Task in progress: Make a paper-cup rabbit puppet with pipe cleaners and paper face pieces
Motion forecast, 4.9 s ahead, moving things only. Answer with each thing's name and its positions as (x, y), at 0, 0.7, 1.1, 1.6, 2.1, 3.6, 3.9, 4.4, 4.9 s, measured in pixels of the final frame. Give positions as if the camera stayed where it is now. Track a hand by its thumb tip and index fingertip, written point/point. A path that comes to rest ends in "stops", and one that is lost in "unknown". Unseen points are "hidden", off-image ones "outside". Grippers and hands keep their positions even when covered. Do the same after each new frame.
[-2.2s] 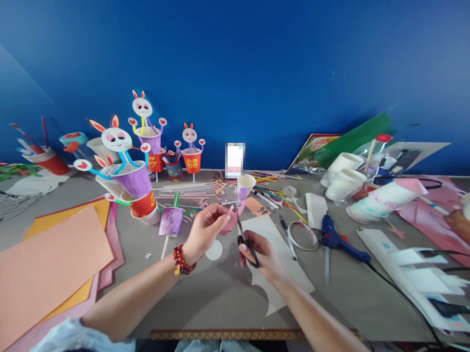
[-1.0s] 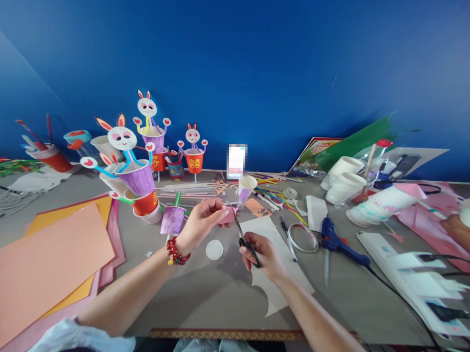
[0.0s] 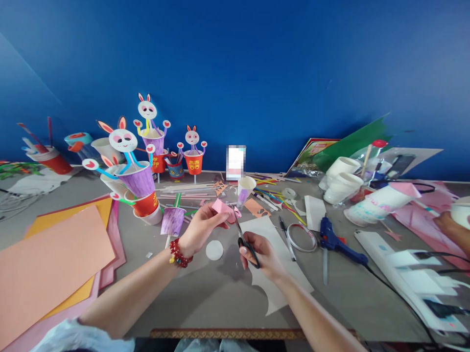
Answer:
pink paper piece: (224, 209) (225, 206) (223, 206) (224, 207) (226, 209) (235, 208) (237, 209) (236, 209) (238, 213)
left hand: (231, 212)/(232, 216) (229, 208)/(231, 211) (229, 207)/(230, 213) (228, 208)/(228, 214) (223, 204)/(221, 213) (232, 218)/(230, 224) stops

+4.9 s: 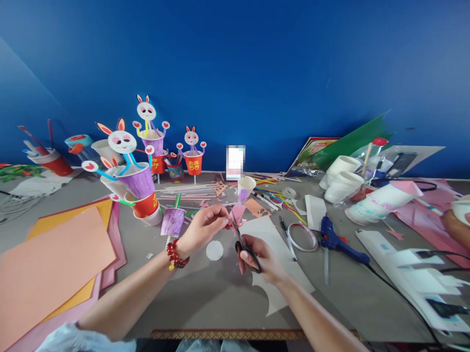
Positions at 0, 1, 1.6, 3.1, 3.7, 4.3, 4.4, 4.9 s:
pink paper piece: (237, 213) (238, 211) (240, 215) (242, 219) (242, 214) (244, 222) (244, 223) (244, 227)

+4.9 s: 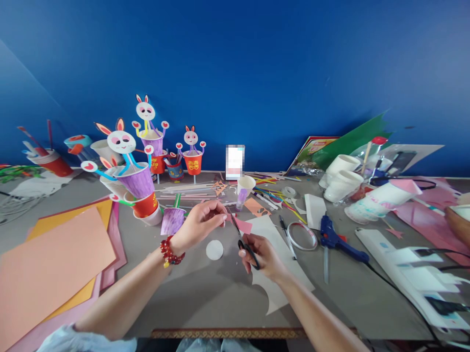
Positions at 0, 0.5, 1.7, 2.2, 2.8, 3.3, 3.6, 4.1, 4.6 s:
pink paper piece: (243, 226) (242, 228) (216, 260) stops

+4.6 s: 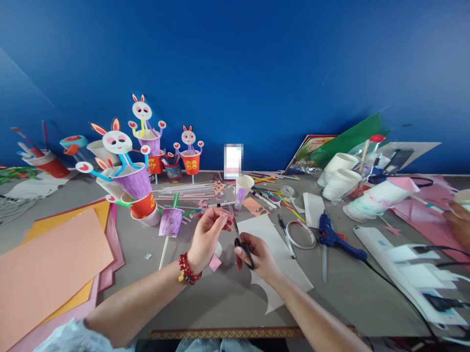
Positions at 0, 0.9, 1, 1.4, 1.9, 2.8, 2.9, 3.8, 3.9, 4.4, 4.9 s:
black-handled scissors: (238, 236) (238, 236) (238, 236) (241, 230) (262, 225) (257, 225) (246, 229) (239, 234) stops
tiny pink paper cutout: (228, 219) (228, 219) (228, 219) (230, 220) (244, 236) (239, 229) (234, 221) stops
left hand: (227, 214)/(227, 219) (228, 214)/(227, 220) (228, 214)/(228, 220) (230, 214)/(229, 220) (243, 232)/(239, 239) (239, 225)/(238, 229) (235, 219)/(233, 222) (233, 217)/(230, 219) stops
right hand: (232, 249)/(241, 252) (231, 249)/(243, 251) (232, 249)/(242, 252) (235, 244)/(243, 249) (242, 239)/(251, 231) (240, 238)/(248, 235) (236, 244)/(244, 242) (235, 249)/(243, 250) stops

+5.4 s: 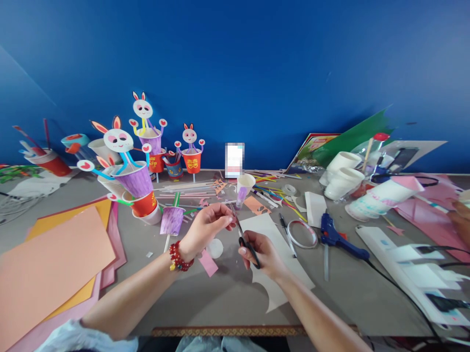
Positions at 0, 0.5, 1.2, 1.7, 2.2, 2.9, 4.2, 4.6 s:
black-handled scissors: (241, 234) (242, 235) (242, 237) (243, 236) (258, 226) (258, 226) (250, 230) (243, 233)
tiny pink paper cutout: (234, 219) (233, 219) (233, 219) (233, 219) (243, 233) (245, 236) (240, 231) (235, 223)
left hand: (233, 217)/(233, 219) (233, 216)/(232, 218) (232, 217)/(230, 219) (232, 217)/(231, 219) (246, 229)/(243, 233) (245, 234)/(242, 237) (239, 228)/(239, 227) (235, 221)/(230, 196)
right hand: (237, 248)/(247, 250) (236, 247)/(249, 250) (236, 250)/(248, 250) (235, 250)/(250, 250) (243, 237)/(245, 236) (244, 237)/(247, 239) (239, 244)/(244, 243) (235, 250)/(242, 249)

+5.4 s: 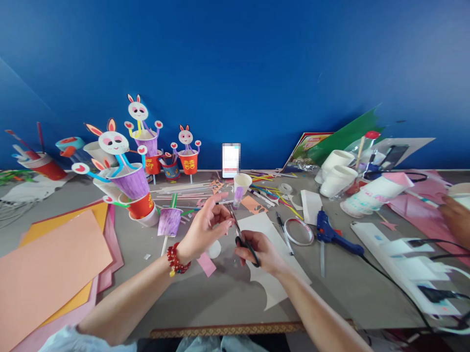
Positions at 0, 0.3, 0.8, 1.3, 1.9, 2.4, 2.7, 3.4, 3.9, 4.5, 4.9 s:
black-handled scissors: (240, 234) (241, 234) (253, 226) (258, 224) (256, 226) (251, 229) (272, 234) (259, 225) (264, 221) (262, 226) (260, 226)
pink paper piece: (206, 265) (206, 265) (206, 265) (206, 265) (206, 265) (210, 273) (237, 231) (252, 223) (253, 226) stops
tiny pink paper cutout: (233, 222) (233, 222) (238, 226) (242, 234) (241, 237) (238, 240) hidden hidden hidden hidden hidden
left hand: (233, 222)/(230, 195) (233, 221)/(230, 196) (236, 222)/(236, 208) (240, 231)/(242, 218) (209, 230)/(213, 231) (204, 257)/(202, 263) (228, 231)/(226, 240) (247, 234)/(248, 239) (248, 232)/(245, 240) (247, 232)/(242, 242) (247, 234)/(244, 244)
right hand: (233, 252)/(244, 250) (233, 251)/(245, 250) (241, 241)/(244, 236) (242, 235)/(247, 237) (240, 238)/(247, 238) (238, 241)/(244, 243) (250, 241)/(253, 243) (245, 235)/(250, 237) (251, 230)/(254, 234) (248, 235)/(251, 240) (247, 237)/(250, 240)

